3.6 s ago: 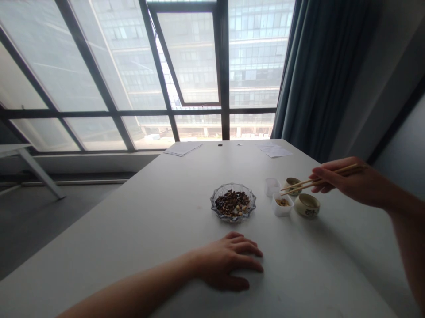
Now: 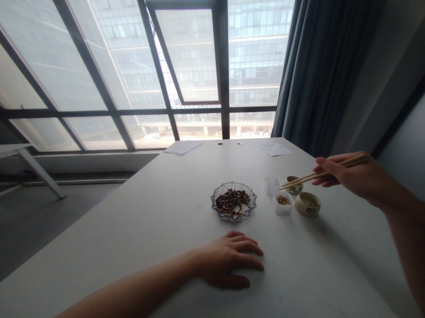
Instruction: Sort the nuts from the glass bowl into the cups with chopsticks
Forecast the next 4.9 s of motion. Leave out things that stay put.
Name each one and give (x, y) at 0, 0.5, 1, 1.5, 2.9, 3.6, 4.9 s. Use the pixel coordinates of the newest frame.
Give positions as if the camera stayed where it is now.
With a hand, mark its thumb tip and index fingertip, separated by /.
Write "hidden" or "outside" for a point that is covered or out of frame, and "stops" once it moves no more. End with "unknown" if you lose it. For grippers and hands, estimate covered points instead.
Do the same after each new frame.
pair of wooden chopsticks: (322, 173) (265, 200) (264, 200) (264, 200) (330, 165) (255, 194) (304, 168)
right hand: (310, 158)/(313, 168) (261, 193)/(263, 200) (259, 195)/(258, 201) (260, 193)/(260, 200) (321, 150)/(324, 161) (244, 178)/(251, 193) (286, 160)/(295, 168)

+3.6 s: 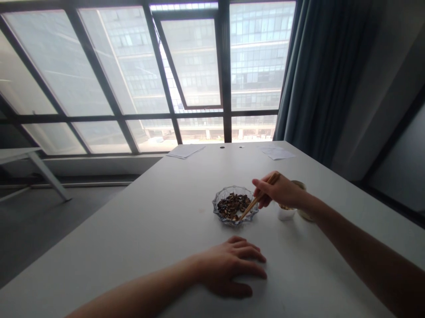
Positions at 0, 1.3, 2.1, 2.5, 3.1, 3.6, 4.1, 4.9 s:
pair of wooden chopsticks: (258, 199) (306, 173) (253, 197) (293, 176) (296, 174) (249, 202) (285, 177) (284, 178)
small tan nut: hidden (237, 217) (235, 217) (260, 195) hidden hidden hidden hidden
small pale nut: hidden hidden hidden hidden hidden (227, 217) (251, 194) hidden
right hand: (246, 182)/(253, 198) (288, 164)/(298, 173) (243, 191)/(250, 200) (280, 166)/(284, 175) (285, 165)/(286, 174) (239, 199)/(244, 207) (276, 166)/(277, 176) (275, 168)/(278, 178)

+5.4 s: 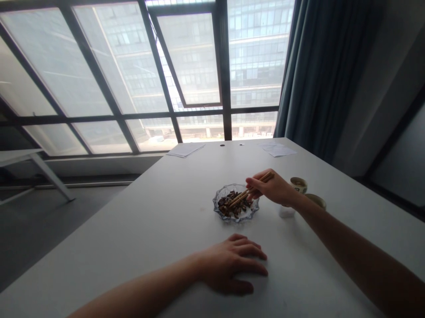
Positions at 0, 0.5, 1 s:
right hand: (241, 182)/(247, 191) (239, 189)/(245, 198) (237, 191)/(242, 201)

